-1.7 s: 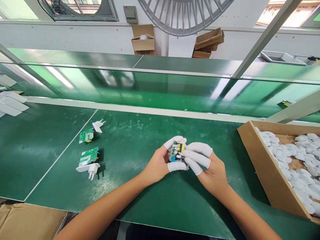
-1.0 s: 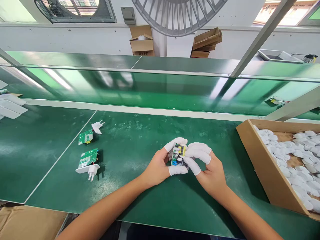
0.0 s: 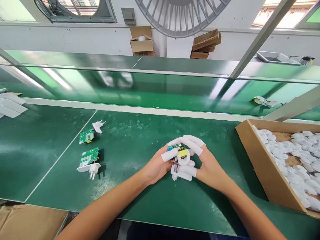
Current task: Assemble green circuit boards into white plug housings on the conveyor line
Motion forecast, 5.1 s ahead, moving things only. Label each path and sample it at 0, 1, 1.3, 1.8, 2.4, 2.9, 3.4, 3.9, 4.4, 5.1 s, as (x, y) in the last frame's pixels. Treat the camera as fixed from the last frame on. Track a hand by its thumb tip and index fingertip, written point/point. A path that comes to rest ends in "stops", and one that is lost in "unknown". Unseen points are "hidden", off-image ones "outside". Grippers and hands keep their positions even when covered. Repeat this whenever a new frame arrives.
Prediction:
green circuit board with wired white plug: (179, 157) (182, 167) (181, 163) (180, 164) (180, 164) (183, 165) (183, 165) (182, 164) (182, 166) (183, 166)
left hand: (178, 149)/(183, 138) (190, 181)/(191, 158) (190, 169)/(189, 154) (185, 158)/(188, 153) (190, 163)/(189, 153) (184, 161)/(190, 151) (186, 168)/(190, 153) (184, 159)/(188, 153) (186, 169)/(191, 153) (183, 158)/(190, 149)
right hand: (182, 165)/(181, 141) (181, 171)/(176, 152) (180, 175)/(176, 147) (183, 168)/(176, 147) (182, 175)/(177, 146) (184, 168)/(177, 147) (190, 171)/(180, 145) (189, 171)/(178, 143) (193, 172)/(178, 146) (185, 163)/(176, 149)

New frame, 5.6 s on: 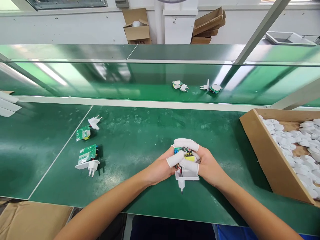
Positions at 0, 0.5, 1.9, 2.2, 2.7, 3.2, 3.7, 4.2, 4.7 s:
green circuit board with wired white plug: (185, 161) (187, 162) (178, 151) (178, 154) (179, 153) (181, 157) (176, 152) (181, 162) (181, 162)
left hand: (184, 152)/(190, 145) (182, 149)/(191, 143) (176, 140)/(181, 134) (177, 143)/(181, 134) (173, 138)/(182, 135) (192, 162)/(189, 146) (185, 153)/(186, 139) (191, 172)/(192, 154) (190, 173)/(190, 152)
right hand: (180, 161)/(176, 145) (183, 161)/(175, 147) (184, 157)/(175, 148) (186, 156)/(178, 151) (177, 167)/(179, 136) (181, 168)/(174, 142) (185, 160)/(180, 139) (185, 173)/(174, 153) (185, 171)/(173, 150)

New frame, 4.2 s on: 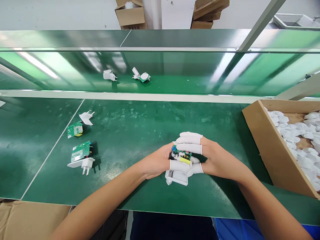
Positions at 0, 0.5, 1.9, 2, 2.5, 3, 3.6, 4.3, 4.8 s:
green circuit board with wired white plug: (181, 159) (180, 159) (179, 152) (179, 152) (177, 148) (177, 143) (173, 145) (173, 147) (176, 146)
left hand: (191, 170)/(192, 150) (190, 171)/(190, 147) (192, 163)/(191, 147) (192, 161)/(189, 145) (190, 158)/(187, 142) (187, 147)/(188, 139) (185, 148)/(183, 140) (187, 154)/(184, 140) (188, 154)/(186, 141)
right hand: (185, 170)/(173, 150) (185, 168)/(172, 147) (185, 157)/(177, 134) (185, 156)/(179, 132) (184, 153)/(179, 131) (182, 149)/(188, 124) (180, 152)/(176, 134) (180, 154)/(178, 136) (176, 155)/(188, 126)

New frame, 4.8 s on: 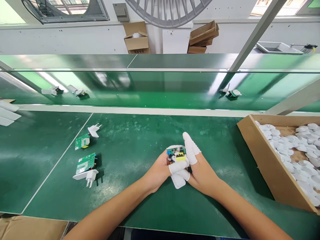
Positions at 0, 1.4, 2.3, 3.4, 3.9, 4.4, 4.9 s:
green circuit board with wired white plug: (177, 157) (179, 162) (175, 156) (177, 170) (177, 168) (176, 172) (177, 168)
left hand: (188, 166)/(186, 152) (192, 171)/(188, 157) (184, 160)/(188, 152) (184, 189)/(186, 178) (183, 184)/(183, 171) (179, 195)/(182, 179) (185, 187)/(185, 172)
right hand: (177, 166)/(186, 139) (177, 164)/(187, 136) (185, 162)/(182, 144) (183, 182)/(174, 158) (182, 188)/(174, 152) (182, 181)/(171, 161) (181, 192)/(173, 155)

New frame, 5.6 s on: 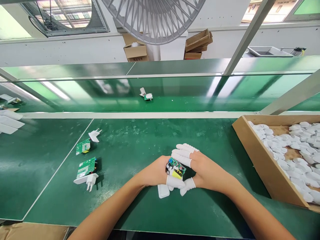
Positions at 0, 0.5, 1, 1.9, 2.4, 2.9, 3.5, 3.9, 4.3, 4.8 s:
green circuit board with wired white plug: (175, 171) (175, 167) (171, 153) (176, 159) (169, 152) (175, 155) (173, 158) (171, 158) (169, 158) (173, 158)
left hand: (183, 191)/(182, 175) (184, 179)/(184, 168) (174, 149)/(180, 148) (183, 163)/(185, 152) (174, 153)/(178, 146) (179, 170)/(184, 146) (176, 168)/(180, 147) (175, 167)/(178, 146) (175, 167)/(178, 147) (175, 162)/(178, 149)
right hand: (180, 192)/(170, 158) (182, 179)/(171, 157) (182, 157)/(179, 143) (186, 157)/(182, 150) (182, 160)/(175, 147) (185, 158)/(181, 141) (186, 160)/(180, 150) (184, 158)/(179, 148) (185, 161)/(179, 151) (185, 168)/(175, 158)

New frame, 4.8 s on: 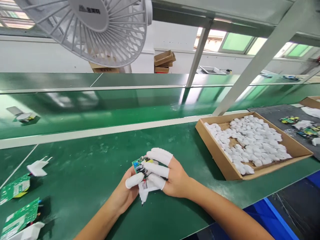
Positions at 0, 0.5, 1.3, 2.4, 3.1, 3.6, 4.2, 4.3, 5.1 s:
green circuit board with wired white plug: (142, 170) (144, 169) (144, 179) (154, 167) (154, 167) (150, 170) (151, 174) stops
small white pad: hidden hidden hidden hidden (206, 133) (154, 173) hidden hidden hidden
left hand: (145, 173)/(149, 160) (145, 164)/(151, 158) (146, 170)/(150, 168) (154, 168)/(151, 156) (153, 165)/(153, 156) (151, 170)/(154, 158) (154, 179)/(156, 162) (154, 178)/(156, 162) (157, 180)/(158, 164)
right hand: (154, 177)/(144, 169) (145, 186)/(143, 158) (168, 185)/(158, 169) (235, 130)/(237, 127) (204, 138)/(201, 132) (154, 178)/(148, 171) (158, 180)/(148, 173) (157, 179)/(148, 173) (155, 182)/(147, 176)

